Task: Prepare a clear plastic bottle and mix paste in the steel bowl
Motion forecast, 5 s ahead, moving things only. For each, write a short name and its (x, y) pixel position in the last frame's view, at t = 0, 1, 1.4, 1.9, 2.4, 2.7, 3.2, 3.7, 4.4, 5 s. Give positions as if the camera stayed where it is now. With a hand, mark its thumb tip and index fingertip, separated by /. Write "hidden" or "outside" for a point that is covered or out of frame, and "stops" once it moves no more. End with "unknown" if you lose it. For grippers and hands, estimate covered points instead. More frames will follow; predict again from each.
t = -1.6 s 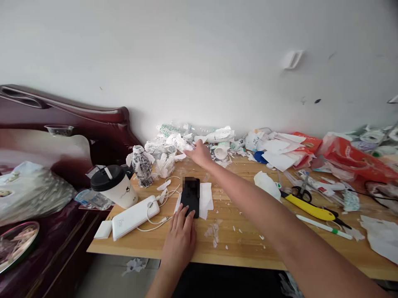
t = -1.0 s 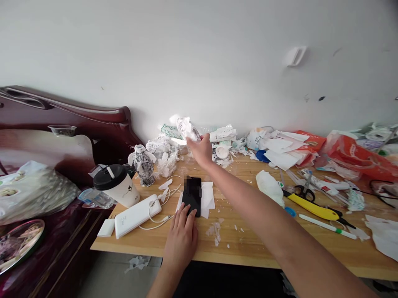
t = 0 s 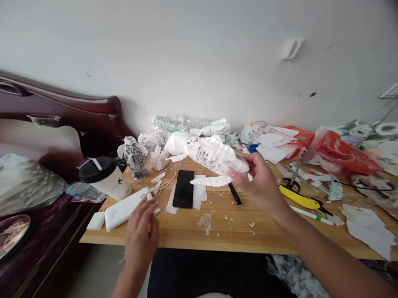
white paper-covered bottle figure: (207, 153) (193, 147) (190, 150) (193, 150) (202, 144) (201, 180) (142, 228) (125, 221) (107, 214) (107, 218)
left hand: (155, 215)/(161, 203) (189, 202)/(190, 188) (188, 206)/(190, 194) (188, 206)/(190, 194) (188, 206)/(190, 193) (184, 229)/(187, 209) (167, 271)/(159, 233) unknown
right hand: (228, 169)/(238, 161) (190, 138)/(200, 133) (190, 139)/(201, 134) (193, 149)/(198, 132) (204, 142)/(210, 125) (233, 205)/(233, 185) (182, 278)/(175, 233) (171, 261)/(170, 248) (175, 256)/(170, 254) (175, 255)/(170, 256)

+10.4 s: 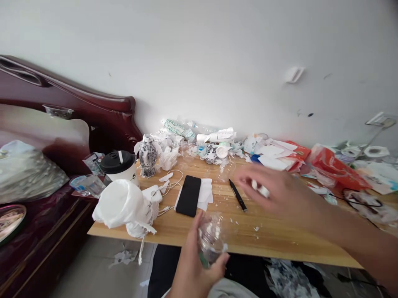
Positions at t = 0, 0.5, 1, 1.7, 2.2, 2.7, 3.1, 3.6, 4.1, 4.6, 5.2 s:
cut clear bottle section with pale green cap: (211, 239) (206, 221) (212, 216) (218, 223) (198, 218) (227, 240) (234, 292) (240, 293) outside outside outside
clear bottle top with blue neck ring: (201, 151) hidden hidden (239, 209) (215, 213) (270, 241) (266, 288) (267, 294) outside outside outside
blue bottle cap: (201, 149) hidden hidden (216, 217) (239, 227) (271, 243) hidden hidden hidden hidden hidden
left hand: (223, 253)/(202, 212) (218, 228)/(201, 201) (222, 222)/(205, 197) (216, 227)/(216, 201) (191, 207)/(201, 201) (225, 253)/(225, 222) outside/(242, 267) outside/(253, 274) outside/(250, 276) outside/(247, 293) outside/(252, 297)

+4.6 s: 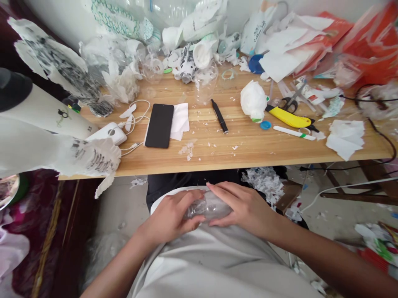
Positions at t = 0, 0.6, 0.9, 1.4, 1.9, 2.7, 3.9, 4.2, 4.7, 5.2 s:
cut clear bottle section with pale green cap: (198, 209) (201, 210) (202, 210) (201, 209) (195, 191) (201, 197) (182, 183) (188, 181) (202, 188) (192, 180)
clear bottle top with blue neck ring: (219, 206) (223, 207) (224, 207) (221, 206) (216, 179) (219, 189) (206, 176) (212, 176) (225, 187) (225, 139)
blue bottle cap: hidden hidden hidden hidden (230, 170) (232, 183) (233, 147) stops
left hand: (202, 218)/(206, 200) (207, 225)/(208, 203) (208, 223)/(209, 208) (213, 226)/(208, 198) (206, 203)/(200, 171) (218, 210)/(211, 177) (200, 194)/(195, 161) (202, 191)/(196, 157) (212, 200)/(212, 171) (202, 193)/(193, 158)
right hand: (210, 222)/(205, 183) (216, 223)/(211, 189) (216, 223)/(212, 189) (216, 224)/(210, 193) (232, 184)/(240, 161) (221, 181)/(240, 193) (234, 182)/(223, 173) (228, 190)/(218, 180) (225, 189)/(210, 199) (231, 152)/(225, 150)

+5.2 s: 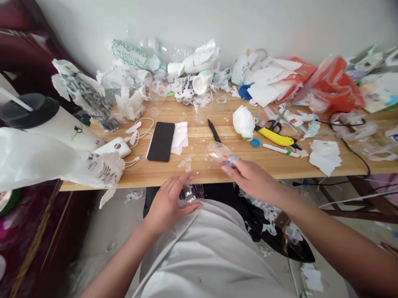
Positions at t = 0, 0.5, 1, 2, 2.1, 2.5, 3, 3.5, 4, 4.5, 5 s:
cut clear bottle section with pale green cap: (192, 192) (197, 194) (196, 209) (204, 209) (202, 208) (188, 203) (192, 211) (193, 214) (195, 214) stops
clear bottle top with blue neck ring: (221, 155) (214, 155) (211, 153) (211, 153) (211, 153) (217, 186) (216, 198) (216, 200) (217, 202) (216, 204) (217, 201)
left hand: (200, 205)/(193, 172) (203, 203)/(193, 203) (193, 200)/(183, 201) (219, 235)/(198, 210) (218, 229)/(196, 190) (196, 216)/(185, 176) (201, 223)/(199, 193) (201, 228)/(203, 195) (202, 228)/(204, 194) (201, 227)/(204, 194) (201, 226)/(205, 210)
right hand: (226, 167)/(221, 164) (216, 153)/(218, 155) (201, 205)/(194, 189) (215, 158)/(224, 131) (207, 154)/(213, 131) (228, 172)/(228, 175) (226, 176)/(224, 183) (229, 177)/(226, 184) (228, 179)/(225, 187) (225, 179)/(224, 189) (224, 176)/(224, 187)

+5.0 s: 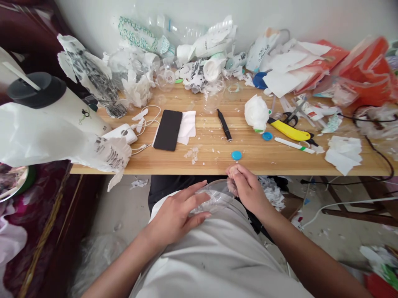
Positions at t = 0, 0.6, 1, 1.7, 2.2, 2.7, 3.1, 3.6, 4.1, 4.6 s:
cut clear bottle section with pale green cap: (201, 203) (202, 202) (200, 201) (204, 203) (198, 206) (197, 207) (197, 207) (197, 208) (198, 211) (203, 210)
clear bottle top with blue neck ring: (222, 192) (222, 194) (222, 195) (225, 196) (223, 201) (223, 201) (223, 201) (222, 201) (224, 204) (227, 202)
left hand: (206, 215)/(210, 200) (208, 213)/(210, 194) (208, 214)/(211, 189) (210, 218)/(209, 196) (210, 224)/(205, 192) (210, 228)/(206, 193) (209, 227)/(203, 193) (209, 227)/(200, 195) (209, 232)/(205, 199) (210, 232)/(212, 191)
right hand: (232, 168)/(230, 178) (235, 171)/(232, 181) (234, 173)/(231, 182) (239, 183)/(237, 188) (238, 194)/(235, 197) (238, 192)/(236, 197) (237, 192)/(235, 196) (237, 192)/(235, 195) (239, 195)/(236, 197) (243, 186)/(241, 194)

